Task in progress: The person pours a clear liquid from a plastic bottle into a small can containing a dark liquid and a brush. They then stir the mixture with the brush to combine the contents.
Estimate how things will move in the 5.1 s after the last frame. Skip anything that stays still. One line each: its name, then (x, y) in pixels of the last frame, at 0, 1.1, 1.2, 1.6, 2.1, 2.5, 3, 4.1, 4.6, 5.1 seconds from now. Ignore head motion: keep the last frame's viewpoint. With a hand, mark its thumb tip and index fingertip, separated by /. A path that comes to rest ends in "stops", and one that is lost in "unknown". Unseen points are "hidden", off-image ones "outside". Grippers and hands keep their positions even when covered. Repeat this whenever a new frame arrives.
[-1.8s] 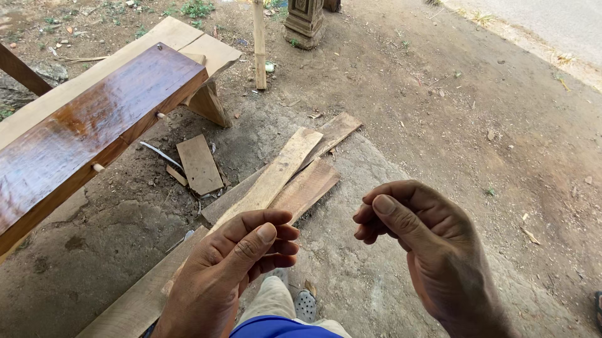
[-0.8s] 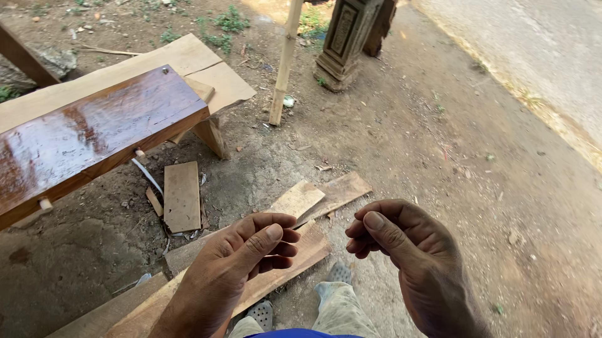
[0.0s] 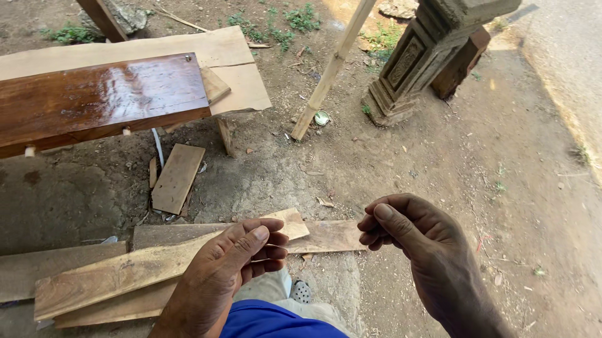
left hand: (261, 226)/(281, 232) (219, 52)/(230, 63) (205, 42)/(218, 54) (152, 13)/(169, 30) outside/(119, 4) (112, 9)/(131, 32) outside outside/(95, 5) (85, 2)/(102, 25) (94, 4)/(103, 23)
right hand: (384, 208)/(368, 210) outside/(254, 15) outside/(238, 3) outside outside outside outside outside outside outside

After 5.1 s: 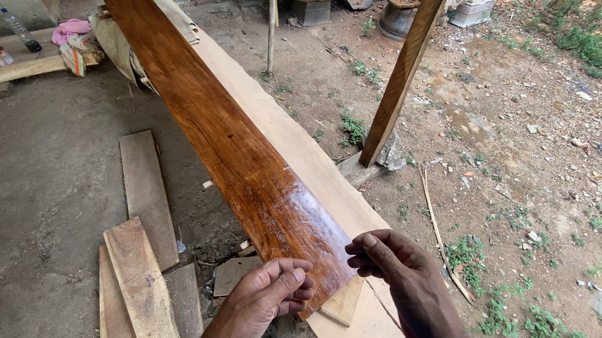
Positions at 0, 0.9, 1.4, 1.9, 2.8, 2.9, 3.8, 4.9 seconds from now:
left hand: (293, 269)/(305, 271) (301, 277)/(302, 267) (303, 287)/(315, 289) (313, 288)/(327, 291) (348, 296)/(353, 299) (352, 295)/(358, 299) (341, 264)/(352, 279) (294, 271)/(293, 278)
right hand: (370, 237)/(357, 244) (378, 238)/(363, 243) (391, 254)/(376, 259) (399, 267)/(381, 270) (402, 280)/(395, 281) (401, 277)/(396, 279) (389, 262)/(394, 266) (360, 267)/(358, 278)

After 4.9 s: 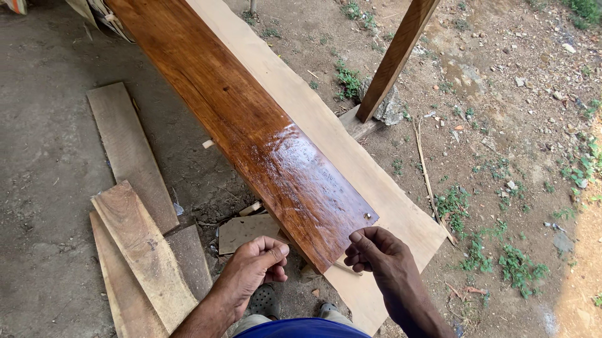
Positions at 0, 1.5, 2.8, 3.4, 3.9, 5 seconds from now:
left hand: (284, 246)/(283, 254) (288, 268)/(285, 277) (110, 283)/(127, 309) (27, 252)/(68, 252) outside outside
right hand: (356, 235)/(351, 246) (374, 240)/(368, 250) (252, 222)/(252, 231) (138, 151)/(145, 170) (74, 39)/(81, 56) outside

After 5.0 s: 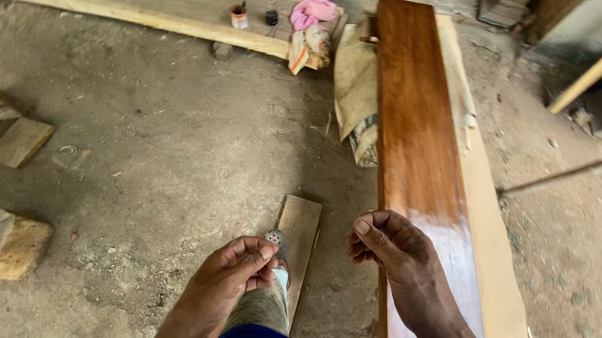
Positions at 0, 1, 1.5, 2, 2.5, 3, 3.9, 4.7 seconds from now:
clear plastic bottle with blue cap: (272, 9) (272, 9) (272, 9) (272, 9) (272, 9) (272, 9) (272, 9) (286, 30)
small dark-handled brush: (243, 7) (243, 7) (243, 7) (243, 7) (243, 7) (268, 11) (261, 41) (259, 40)
left hand: (266, 248)/(277, 256) (252, 3)/(259, 16) outside outside outside (267, 13)/(267, 13) (264, 44)/(263, 42) (263, 45)/(260, 44)
right hand: (366, 224)/(360, 234) outside/(283, 5) outside outside outside (277, 5)/(278, 8) (290, 47)/(301, 46) (301, 43)/(318, 40)

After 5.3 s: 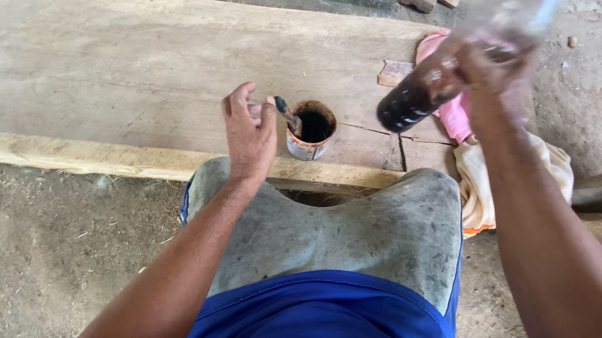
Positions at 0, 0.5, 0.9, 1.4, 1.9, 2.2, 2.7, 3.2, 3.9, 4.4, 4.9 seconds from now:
clear plastic bottle with blue cap: (466, 62) (487, 66) (517, 74) (494, 91) (514, 91) (474, 103) (508, 103) (470, 116) (495, 120) (489, 113) (474, 121)
left hand: (270, 99)/(252, 86) (265, 116)/(250, 99) (263, 133)/(247, 119) (285, 137)/(289, 134) (275, 134)/(290, 137) (272, 131)/(288, 135) (272, 133)/(288, 136) (273, 129)/(292, 133) (273, 124)/(293, 123) (278, 120)/(298, 124) (282, 117)/(301, 121)
right hand: (465, 50)/(515, 26) (483, 64)/(537, 28) (488, 65)/(528, 41) (468, 99)/(490, 58) (527, 93)/(559, 54) (475, 119)/(527, 70) (513, 87)/(520, 46) (461, 127)/(515, 68) (481, 124)/(507, 81) (488, 136)/(549, 97) (469, 127)/(512, 80)

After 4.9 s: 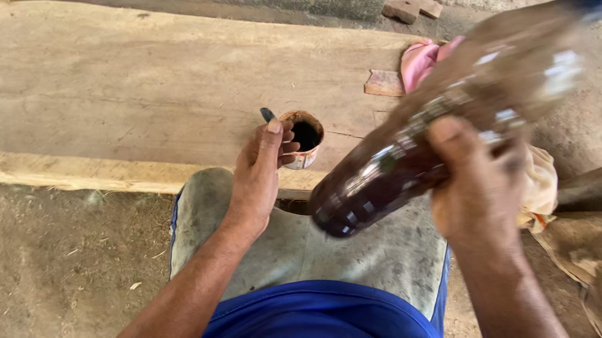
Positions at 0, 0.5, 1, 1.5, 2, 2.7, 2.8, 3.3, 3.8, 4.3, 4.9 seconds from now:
clear plastic bottle with blue cap: (450, 124) (430, 136) (422, 140) (420, 137) (415, 139) (437, 126) (450, 124) (366, 138) (367, 96) (363, 98) (371, 108)
left hand: (274, 128)/(294, 132) (273, 124)/(295, 128) (273, 123)/(296, 128) (274, 121)/(298, 126) (274, 118)/(303, 124) (273, 109)/(301, 116) (271, 106)/(300, 113) (295, 30)/(310, 17) unknown
right hand: (445, 130)/(487, 85) (420, 155)/(470, 93) (413, 156)/(474, 77) (404, 158)/(447, 83) (407, 149)/(447, 82) (415, 142)/(453, 88) (423, 138)/(452, 81) (347, 168)/(405, 94) (341, 120)/(379, 44) (344, 122)/(371, 51) (354, 133)/(371, 64)

